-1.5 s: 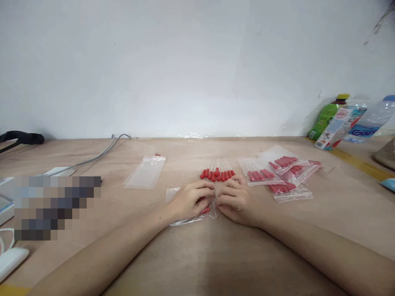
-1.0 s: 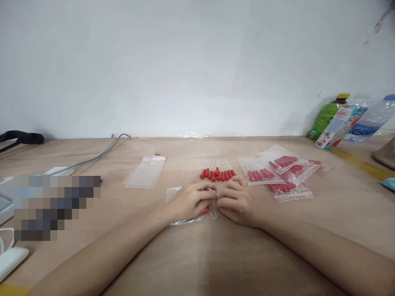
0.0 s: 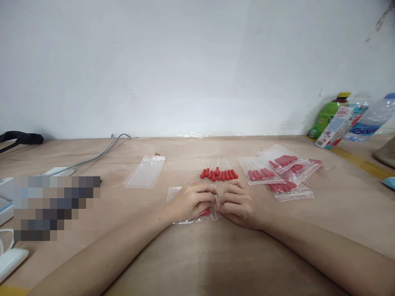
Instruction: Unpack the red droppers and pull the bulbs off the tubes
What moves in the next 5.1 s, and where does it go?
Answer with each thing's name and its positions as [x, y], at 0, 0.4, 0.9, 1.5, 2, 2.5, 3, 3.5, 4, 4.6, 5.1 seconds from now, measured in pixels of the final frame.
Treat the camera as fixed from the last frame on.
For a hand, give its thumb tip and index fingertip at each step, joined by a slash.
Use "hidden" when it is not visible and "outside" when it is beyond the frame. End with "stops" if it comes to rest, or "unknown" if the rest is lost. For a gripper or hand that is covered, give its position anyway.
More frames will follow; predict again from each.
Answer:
left hand: [212, 201]/[217, 206] [213, 204]/[220, 203] [214, 205]/[218, 187] [215, 205]/[219, 185] [216, 208]/[225, 195] [209, 191]/[212, 196] [207, 190]/[217, 188] [207, 193]/[217, 194] [210, 195]/[212, 198] [208, 194]/[210, 198] [209, 197]/[208, 200]
right hand: [220, 206]/[223, 212] [219, 205]/[222, 208] [220, 197]/[220, 196] [219, 194]/[222, 199] [221, 196]/[221, 202] [212, 199]/[216, 207] [210, 202]/[220, 205] [207, 203]/[220, 205] [211, 200]/[221, 206] [218, 197]/[217, 202] [219, 196]/[217, 202]

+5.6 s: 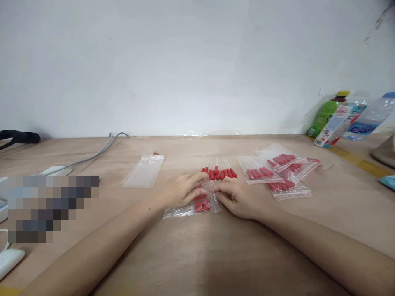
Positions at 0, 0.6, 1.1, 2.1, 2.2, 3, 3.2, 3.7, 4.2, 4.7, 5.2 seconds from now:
clear zip bag: [193, 201] [201, 196] stops
bunch of red-bulb droppers: hidden hidden hidden [206, 194] [208, 194] [244, 143] [218, 153] [193, 171] [193, 169] stops
left hand: [203, 193]/[209, 181] [205, 208]/[207, 181] [207, 209]/[207, 181] [208, 209]/[205, 185] [208, 211]/[206, 186] [208, 203]/[210, 193] [190, 168]/[196, 169] [193, 175]/[193, 165] [195, 177]/[194, 166] [197, 185]/[200, 176] [205, 206]/[210, 180]
right hand: [219, 193]/[210, 195] [212, 197]/[209, 192] [209, 197]/[210, 191] [211, 199]/[206, 191] [211, 197]/[204, 190] [247, 142]/[247, 141] [218, 153]/[215, 149] [196, 174]/[188, 169] [231, 184]/[230, 187] [224, 193]/[220, 192] [215, 206]/[209, 193]

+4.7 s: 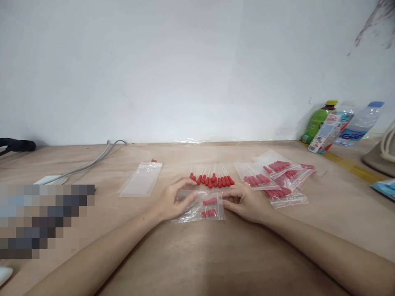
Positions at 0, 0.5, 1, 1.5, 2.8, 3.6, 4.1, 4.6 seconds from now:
clear zip bag: [199, 206] [199, 206] [202, 206] [202, 208] [198, 211] [197, 211] [191, 216] [141, 178]
clear zip bag: [256, 177] [256, 177] [256, 177] [256, 177] [256, 177] [256, 177] [254, 173] [237, 185]
bunch of red-bulb droppers: [206, 208] [206, 207] [219, 204] [243, 169] [198, 177] [198, 176] [198, 176] hidden
left hand: [196, 194]/[198, 185] [203, 216]/[209, 188] [204, 221]/[209, 193] [206, 221]/[211, 199] [184, 175]/[185, 176] [196, 198]/[198, 196] [186, 200]/[179, 201] [139, 176]/[133, 171]
right hand: [223, 201]/[218, 200] [213, 215]/[207, 201] [221, 210]/[222, 203] [244, 160]/[240, 158] [207, 181]/[206, 182] [241, 193]/[233, 191] [260, 183]/[255, 184] unknown

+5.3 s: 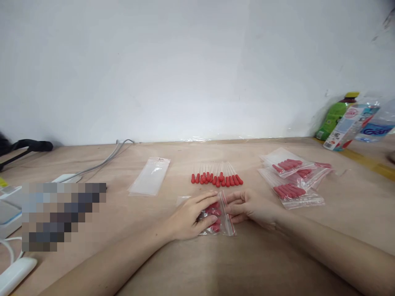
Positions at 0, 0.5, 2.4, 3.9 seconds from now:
clear zip bag: [207, 214] [207, 213] [202, 206] [203, 210]
left hand: [215, 219]/[223, 199] [215, 202]/[224, 201] [209, 197]/[214, 200] [205, 222]/[208, 200]
right hand: [224, 211]/[220, 204] [216, 208]/[223, 194] [222, 211]/[222, 214] [214, 211]/[214, 210]

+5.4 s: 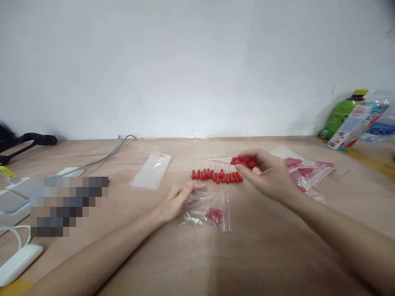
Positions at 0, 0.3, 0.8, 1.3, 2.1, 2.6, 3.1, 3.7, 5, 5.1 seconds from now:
bunch of red-bulb droppers: [235, 161] [204, 189] [184, 171] [186, 172] [187, 172] [187, 172] [187, 172] [187, 172] hidden hidden
bunch of red-bulb droppers: [210, 215] [210, 215] [210, 215] [210, 215] [210, 215] [215, 212] [222, 211] [250, 158] [190, 169] [190, 169]
left hand: [194, 183]/[206, 187] [208, 184]/[211, 188] [194, 169]/[187, 171] [196, 167]/[189, 165] [206, 225]/[216, 198] [208, 229]/[217, 198] [208, 230]/[217, 199] [210, 227]/[222, 211] [201, 164]/[196, 158] [200, 165]/[193, 157]
right hand: [241, 165]/[240, 157] [214, 209]/[200, 208] [233, 199]/[226, 189] [232, 199]/[225, 193] [222, 219]/[225, 215] [226, 218]/[223, 215] [227, 217]/[226, 214] [257, 157]/[261, 155] [222, 220]/[220, 218] [222, 220]/[220, 218]

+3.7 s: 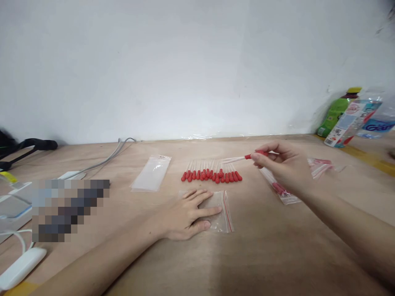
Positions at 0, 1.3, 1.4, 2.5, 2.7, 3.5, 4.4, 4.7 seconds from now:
clear zip bag: [205, 211] [202, 211] [202, 211] [203, 213] [204, 218] [152, 175] stops
clear zip bag: [281, 159] [281, 159] [281, 159] [281, 159] [280, 159] [279, 159] [209, 208] [202, 211]
bunch of red-bulb droppers: [246, 157] [190, 170] [189, 171] [189, 172] [189, 172] hidden hidden hidden
left hand: [210, 226]/[221, 210] [200, 165]/[195, 159] [199, 166]/[192, 158] [202, 198]/[204, 193] [200, 203]/[197, 199] [152, 169]/[151, 163] [216, 222]/[225, 195] [214, 227]/[219, 192]
right hand: [254, 156]/[258, 154] [221, 219]/[220, 217] [221, 219]/[220, 218] [279, 164]/[267, 161] [290, 163]/[283, 165] [278, 162]/[279, 166] [214, 194]/[216, 204] [228, 204]/[223, 200]

